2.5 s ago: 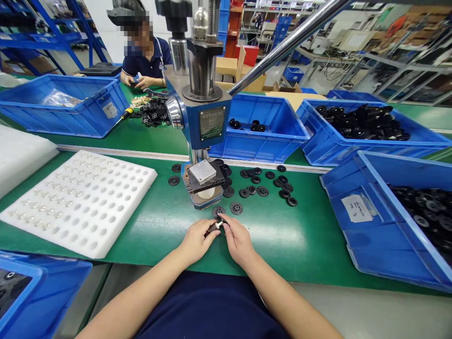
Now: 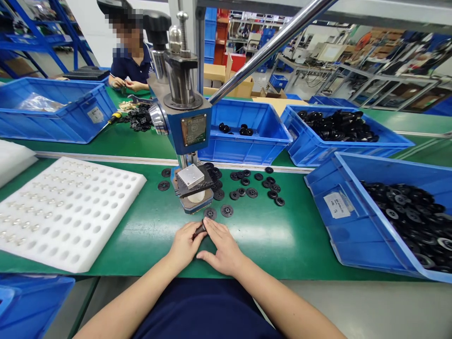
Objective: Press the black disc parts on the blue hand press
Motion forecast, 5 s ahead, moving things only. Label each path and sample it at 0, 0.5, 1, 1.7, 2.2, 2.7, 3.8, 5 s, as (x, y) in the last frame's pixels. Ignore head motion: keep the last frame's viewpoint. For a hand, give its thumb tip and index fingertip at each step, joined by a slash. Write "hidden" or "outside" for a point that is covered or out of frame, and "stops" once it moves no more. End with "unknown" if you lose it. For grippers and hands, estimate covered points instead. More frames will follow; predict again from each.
flat black disc: (204, 228) (198, 222) (199, 223) (199, 226) (202, 224) (199, 226) (203, 220) (188, 168)
domed black disc cap: (234, 195) (234, 198) (233, 201) (236, 202) (213, 211) (201, 225) (205, 218) (190, 166)
left hand: (202, 229)/(206, 225) (200, 226)/(199, 222) (201, 228)/(202, 224) (201, 230)/(200, 226) (204, 227)/(203, 225) (202, 228)/(205, 226) (202, 228)/(198, 223) (195, 166)/(193, 163)
right hand: (197, 257)/(205, 218) (225, 209)/(223, 197) (237, 203)/(232, 199) (233, 204)/(236, 196) (212, 217)/(210, 205) (201, 231)/(199, 217) (205, 220)/(201, 206) (278, 147)/(254, 152)

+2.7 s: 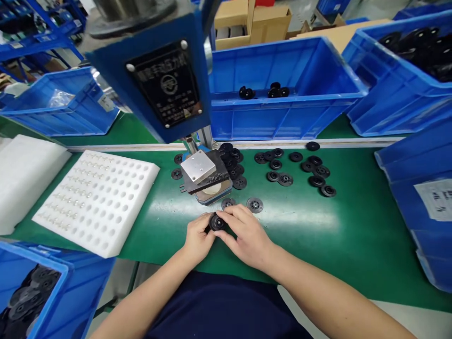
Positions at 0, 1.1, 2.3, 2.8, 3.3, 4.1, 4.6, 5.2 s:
flat black disc: (215, 222) (219, 217) (190, 160) (188, 154) (188, 155) (189, 156) (188, 159) (190, 155)
domed black disc cap: (218, 222) (223, 215) (188, 158) (185, 152) (185, 152) (186, 154) (185, 157) (187, 154)
press lever with red knob: (210, 14) (210, 14) (210, 14) hidden hidden (319, 145) (310, 150) (284, 146)
left hand: (220, 223)/(223, 220) (219, 224)/(215, 217) (197, 156)/(197, 150) (198, 155)/(196, 161) (198, 156)/(198, 156) (201, 154)/(195, 153) (203, 155)/(193, 155) (202, 154)/(191, 159)
right hand: (218, 229)/(215, 213) (220, 221)/(216, 201) unknown

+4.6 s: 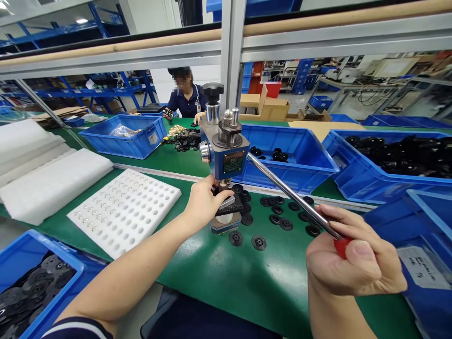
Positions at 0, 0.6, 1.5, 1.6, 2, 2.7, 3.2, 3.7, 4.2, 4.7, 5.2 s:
small metal spindle: hidden hidden hidden hidden hidden (220, 247) (229, 248) (228, 250) stops
flat black disc: (219, 190) (221, 188) (221, 192) (222, 189) (220, 188) (229, 248) stops
domed black disc cap: (220, 188) (223, 186) (222, 190) (222, 187) (222, 186) (232, 248) (229, 248) (228, 250) stops
press lever with red knob: (295, 198) (282, 193) (283, 197) (283, 193) (295, 194) (318, 98) stops
left hand: (230, 189)/(223, 188) (229, 189)/(222, 190) (229, 190)/(221, 192) (229, 189)/(222, 191) (229, 189)/(222, 190) (224, 250)/(224, 246) (227, 256)/(228, 255) (223, 258)/(228, 251) stops
right hand: (348, 241)/(334, 230) (323, 234)/(310, 222) (318, 231)/(306, 221) (317, 233)/(307, 223) (354, 235)/(338, 225) (227, 254)/(227, 234) (220, 260)/(224, 242) stops

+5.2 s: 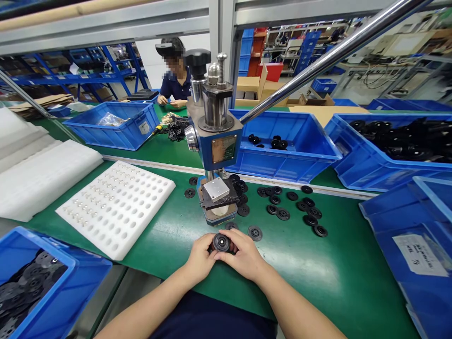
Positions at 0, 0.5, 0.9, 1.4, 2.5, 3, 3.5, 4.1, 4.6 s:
left hand: (218, 248)/(222, 242) (215, 248)/(221, 241) (214, 246)/(219, 239) (216, 244)/(216, 240) (211, 240)/(213, 239) (213, 239)/(213, 240) stops
right hand: (214, 255)/(217, 232) (213, 254)/(216, 233) (214, 253)/(216, 232) (219, 248)/(217, 231) (222, 247)/(220, 238) (219, 242)/(219, 236) (225, 246)/(221, 238) (224, 244)/(220, 235) (224, 241)/(219, 231)

